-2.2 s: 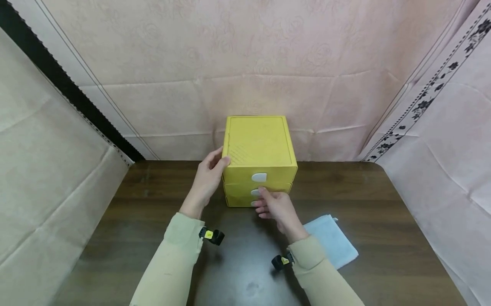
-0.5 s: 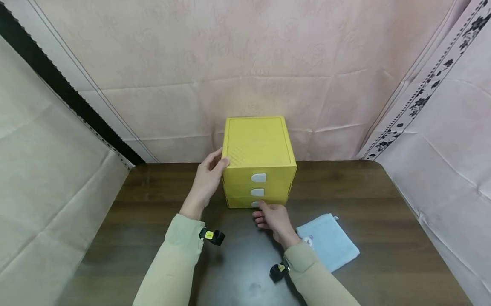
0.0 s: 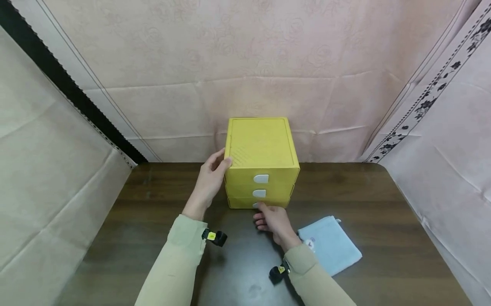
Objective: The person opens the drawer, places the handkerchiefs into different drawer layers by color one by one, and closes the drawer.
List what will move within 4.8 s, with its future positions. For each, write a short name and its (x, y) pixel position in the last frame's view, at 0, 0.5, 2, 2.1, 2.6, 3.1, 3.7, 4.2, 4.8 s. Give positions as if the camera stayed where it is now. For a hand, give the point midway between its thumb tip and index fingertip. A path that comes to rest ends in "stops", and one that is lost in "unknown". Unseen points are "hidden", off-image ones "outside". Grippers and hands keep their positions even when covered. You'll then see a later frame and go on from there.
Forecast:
yellow plastic drawer with white handle: (257, 203) (258, 203) (260, 224) stops
right hand: (255, 208) (256, 209) (258, 251) (258, 252) (264, 254) (305, 238) (334, 227) (335, 234) (333, 237)

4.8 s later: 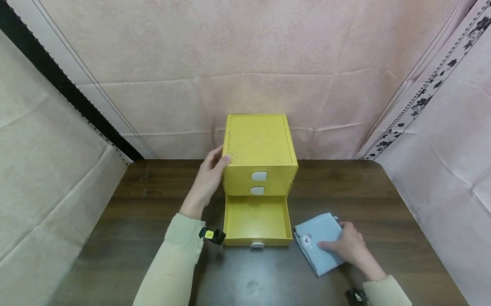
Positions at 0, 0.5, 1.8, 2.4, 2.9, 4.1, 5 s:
folded light blue handkerchief: (324, 243) (323, 244) (319, 224) (268, 214) (250, 210) (251, 219) (258, 218)
right hand: (329, 233) (330, 234) (321, 216) (270, 205) (252, 205) (259, 217) (271, 207)

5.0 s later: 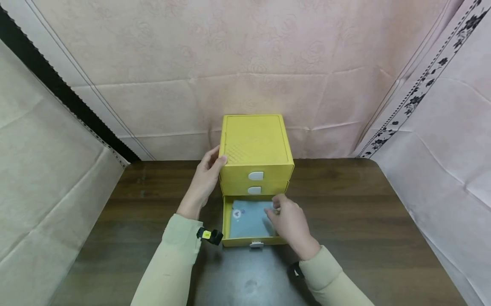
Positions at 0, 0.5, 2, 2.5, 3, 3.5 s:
yellow plastic drawer with white handle: (255, 224) (255, 224) (257, 224) (256, 222) (255, 217) (257, 214)
right hand: (268, 206) (276, 205) (259, 254) (256, 248) (255, 238) (254, 230)

